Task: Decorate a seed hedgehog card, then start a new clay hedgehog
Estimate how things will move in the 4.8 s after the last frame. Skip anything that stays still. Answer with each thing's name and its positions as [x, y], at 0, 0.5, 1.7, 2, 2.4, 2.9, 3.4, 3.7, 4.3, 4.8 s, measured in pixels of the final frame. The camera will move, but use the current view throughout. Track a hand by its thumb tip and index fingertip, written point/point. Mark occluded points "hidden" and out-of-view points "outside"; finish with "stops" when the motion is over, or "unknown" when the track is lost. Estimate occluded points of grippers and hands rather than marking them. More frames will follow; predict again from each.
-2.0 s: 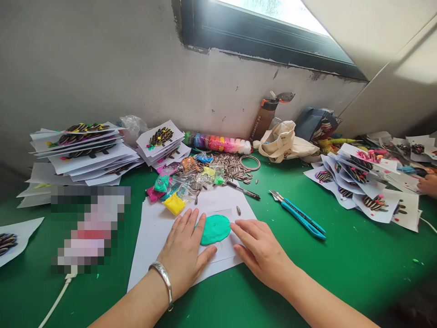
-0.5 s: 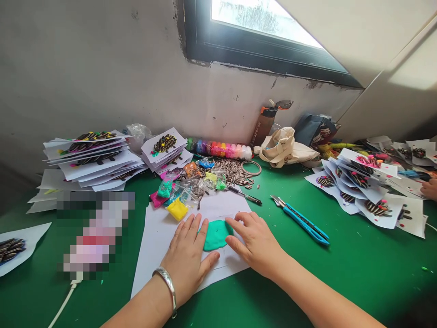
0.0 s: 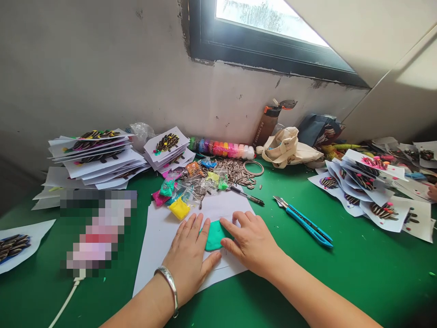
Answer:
right hand: [224, 239]/[221, 221] [225, 237]/[222, 223] [226, 236]/[223, 221] [222, 239]/[219, 221] [220, 240]/[218, 223] [216, 243]/[215, 222] [214, 242]/[212, 223] [213, 243]/[211, 223] [207, 243]/[204, 225] [208, 241]/[206, 226]

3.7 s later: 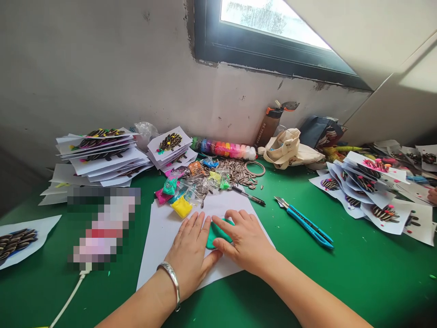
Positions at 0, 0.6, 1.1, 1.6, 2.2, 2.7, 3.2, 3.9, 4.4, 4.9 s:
left hand: [219, 249]/[211, 219] [212, 250]/[209, 216] [212, 251]/[208, 214] [211, 250]/[208, 214] [211, 250]/[207, 214] [208, 247]/[207, 214] [208, 247]/[206, 213] [212, 249]/[209, 214] stops
right hand: [215, 240]/[212, 221] [208, 241]/[206, 223] [210, 239]/[207, 224] [209, 241]/[207, 227] [210, 241]/[208, 228] [208, 244]/[204, 224] [207, 245]/[203, 228] [210, 242]/[209, 228] [212, 241]/[209, 222] [214, 242]/[209, 224]

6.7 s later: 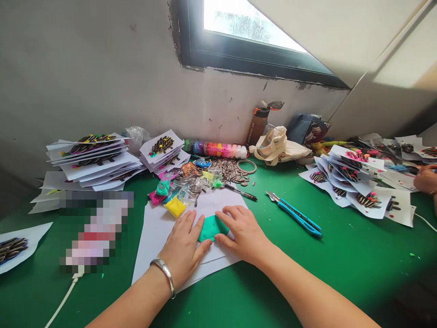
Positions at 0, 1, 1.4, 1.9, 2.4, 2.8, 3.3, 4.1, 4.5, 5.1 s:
striped sunflower seed: [196, 203] [192, 197] [205, 211] [228, 234] [223, 240] [221, 239] [224, 240] [230, 230] stops
right hand: [218, 236]/[215, 214] [196, 204]/[196, 208] [237, 209]/[231, 211] [234, 235]/[227, 237] [232, 238]/[224, 242] [230, 236]/[223, 243] [233, 236]/[226, 244] [237, 230]/[229, 234] [237, 228]/[229, 233] [238, 225]/[230, 229]

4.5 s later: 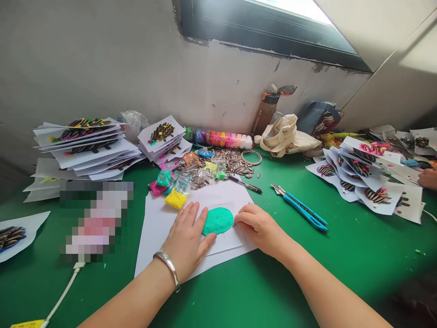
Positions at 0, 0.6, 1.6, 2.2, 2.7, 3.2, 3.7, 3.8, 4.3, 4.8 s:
striped sunflower seed: [234, 224] [235, 222] [234, 216] [234, 197] stops
left hand: [212, 232]/[208, 210] [213, 233]/[207, 209] [212, 232]/[208, 209] [212, 233]/[207, 209] [213, 232]/[207, 209] [210, 228]/[207, 210] [205, 226]/[208, 207] [204, 226]/[207, 207] [206, 241]/[206, 212] [206, 241]/[207, 212]
right hand: [241, 221]/[232, 226] [242, 218]/[234, 222] [240, 213]/[233, 220] [246, 214]/[232, 209] [249, 226]/[232, 222] [238, 239]/[224, 232] [226, 250]/[219, 244] [227, 250]/[219, 243] [212, 234]/[212, 224] [210, 232]/[209, 224]

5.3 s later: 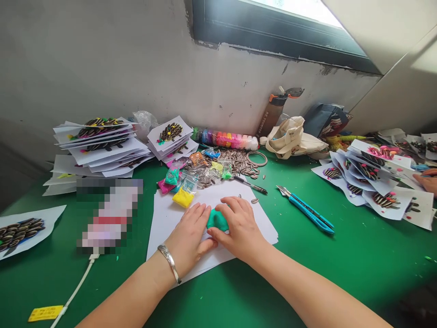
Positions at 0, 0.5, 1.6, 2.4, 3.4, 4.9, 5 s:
right hand: [212, 228]/[214, 213] [218, 224]/[222, 204] [227, 228]/[227, 197] [221, 231]/[221, 197] [224, 260]/[213, 230] [219, 250]/[209, 226] [219, 247]/[210, 223]

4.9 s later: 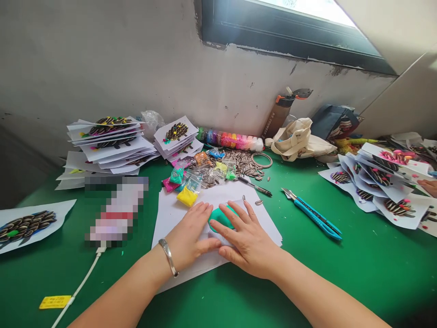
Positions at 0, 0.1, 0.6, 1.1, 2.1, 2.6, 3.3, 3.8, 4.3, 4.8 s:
left hand: [217, 240]/[215, 208] [215, 236]/[213, 207] [208, 232]/[213, 208] stops
right hand: [221, 250]/[212, 226] [222, 247]/[213, 223] [213, 237]/[208, 215] [210, 236]/[207, 220] [214, 231]/[208, 211] [212, 236]/[207, 218] [226, 220]/[219, 205] [227, 222]/[218, 209] [241, 261]/[228, 231] [241, 262]/[227, 233]

